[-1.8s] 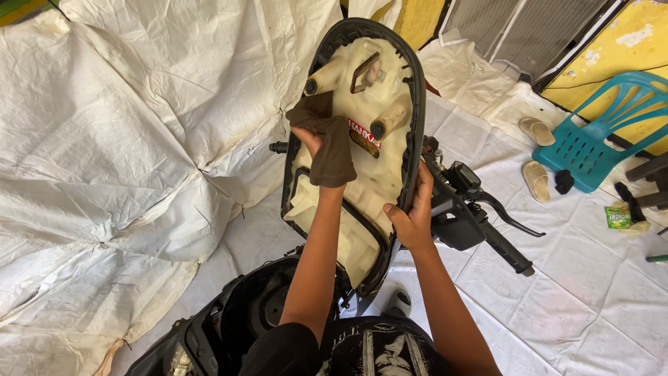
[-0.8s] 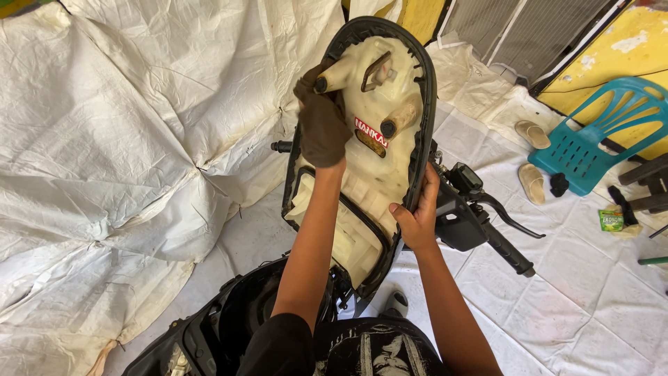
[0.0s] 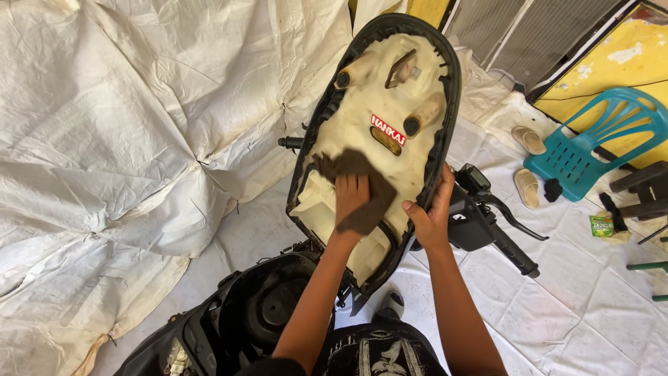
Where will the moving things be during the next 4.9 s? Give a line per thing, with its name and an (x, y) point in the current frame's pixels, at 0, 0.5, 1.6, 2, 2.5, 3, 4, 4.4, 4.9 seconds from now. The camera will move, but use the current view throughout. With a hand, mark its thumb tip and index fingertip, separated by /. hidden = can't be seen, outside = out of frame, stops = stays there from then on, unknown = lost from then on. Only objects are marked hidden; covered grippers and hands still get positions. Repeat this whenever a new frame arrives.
black scooter seat with cream underside: (376, 151) (392, 148) (392, 137) (386, 129) (377, 129) (365, 132) (242, 286) (254, 298) (290, 276)
brown cloth: (362, 188) (368, 219) (382, 208) (395, 215) (414, 222) (398, 243) outside outside outside
left hand: (384, 192)/(364, 160) (396, 236)/(386, 201) (412, 214)/(390, 191) (419, 222)/(415, 203) (435, 225)/(408, 187) (426, 246)/(395, 205) outside outside outside
right hand: (406, 203)/(437, 159) (397, 211)/(437, 168) (408, 207)/(440, 160) (437, 205)/(439, 156) (452, 196)/(431, 155) (412, 212)/(418, 158) outside/(167, 375) outside outside

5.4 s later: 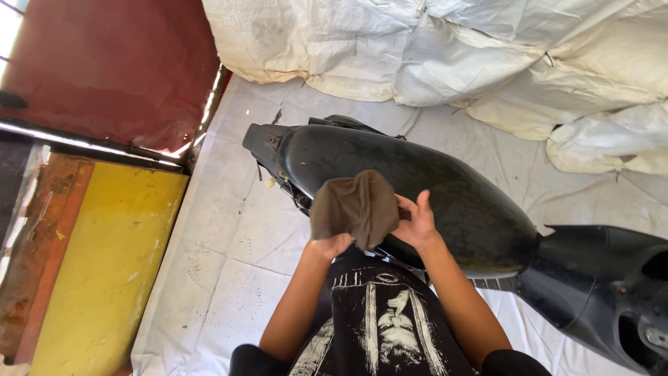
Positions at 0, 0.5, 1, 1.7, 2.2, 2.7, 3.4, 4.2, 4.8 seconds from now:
brown cloth: (355, 209) (395, 208) (407, 222) (449, 211) (416, 192) (407, 190) (403, 176) (469, 200) (459, 224)
left hand: (327, 199)/(350, 188) (358, 183)/(367, 176) (338, 162)/(332, 147) (333, 162)/(326, 144) (332, 160)/(326, 143) (329, 159)/(325, 143) (326, 161)/(323, 144) (318, 156)/(314, 140) (310, 158)/(306, 143)
right hand: (421, 192)/(378, 195) (452, 209)/(450, 211) (395, 218)/(405, 197) (444, 212)/(461, 194) (405, 192)/(417, 171) (380, 185)/(389, 163) (399, 179)/(403, 159) (465, 203)/(476, 186) (455, 226)/(465, 206)

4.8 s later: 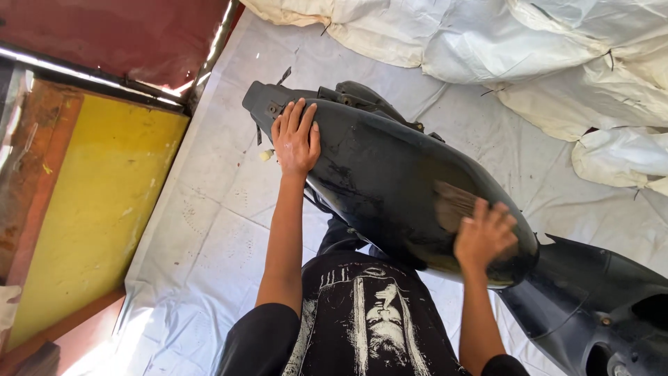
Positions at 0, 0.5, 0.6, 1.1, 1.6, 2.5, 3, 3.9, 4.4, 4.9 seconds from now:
brown cloth: (464, 214) (441, 235) (490, 248) (491, 266) (467, 265) (441, 225) (460, 222) (425, 172) (410, 170) (378, 206)
left hand: (314, 124)/(312, 105) (314, 123)/(312, 103) (313, 122)/(311, 102) (318, 114)/(305, 98) (317, 114)/(305, 95) (329, 108)/(319, 90) (339, 119)/(340, 100) (344, 117)/(347, 114) (339, 118)/(339, 115) (346, 143)/(355, 129)
right hand: (460, 216)/(475, 196) (439, 242)/(450, 219) (481, 248)/(496, 228) (491, 266)/(504, 245) (455, 270)/(459, 249) (408, 225)/(422, 204) (430, 205)/(452, 192) (410, 165)/(428, 145) (397, 175)/(409, 154) (373, 219)/(383, 198)

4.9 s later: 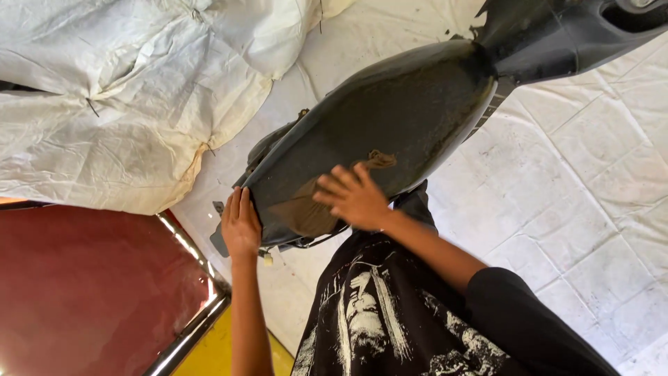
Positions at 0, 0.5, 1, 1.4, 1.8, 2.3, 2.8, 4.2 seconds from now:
black scooter seat with cream underside: (365, 141) (365, 141) (352, 161) (350, 160) (350, 160) (330, 178) (319, 188) (334, 168)
brown cloth: (329, 198) (406, 164) (448, 124) (469, 108) (423, 147) (409, 134) (372, 149) (303, 166)
left hand: (255, 203)/(249, 188) (276, 195)/(244, 183) (262, 191)/(238, 183) (257, 191)/(235, 185) (250, 196)/(229, 191) (241, 207)/(221, 201) (240, 208)/(219, 202) (245, 212)/(217, 208)
right hand: (338, 209)/(324, 191) (387, 183)/(392, 156) (425, 146)/(450, 118) (467, 116)/(487, 96) (406, 161)/(423, 135) (375, 152)/(373, 122) (349, 159)/(344, 131) (292, 184)/(281, 155)

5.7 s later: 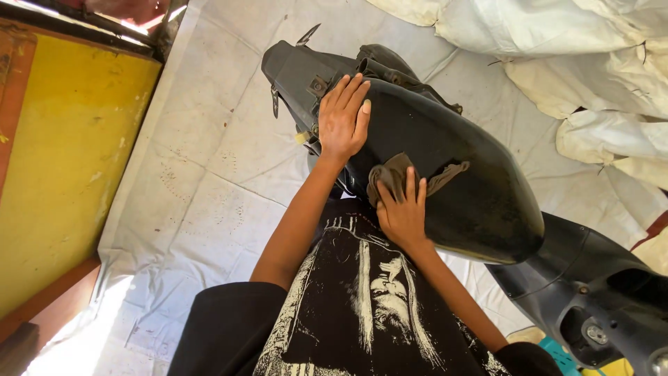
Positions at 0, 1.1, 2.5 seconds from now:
brown cloth: (405, 180) (402, 175) (502, 215)
left hand: (368, 101)/(367, 80) (372, 103)/(367, 80) (394, 136)/(393, 108)
right hand: (380, 195)/(381, 169) (387, 191)/(394, 165) (481, 220)/(511, 210)

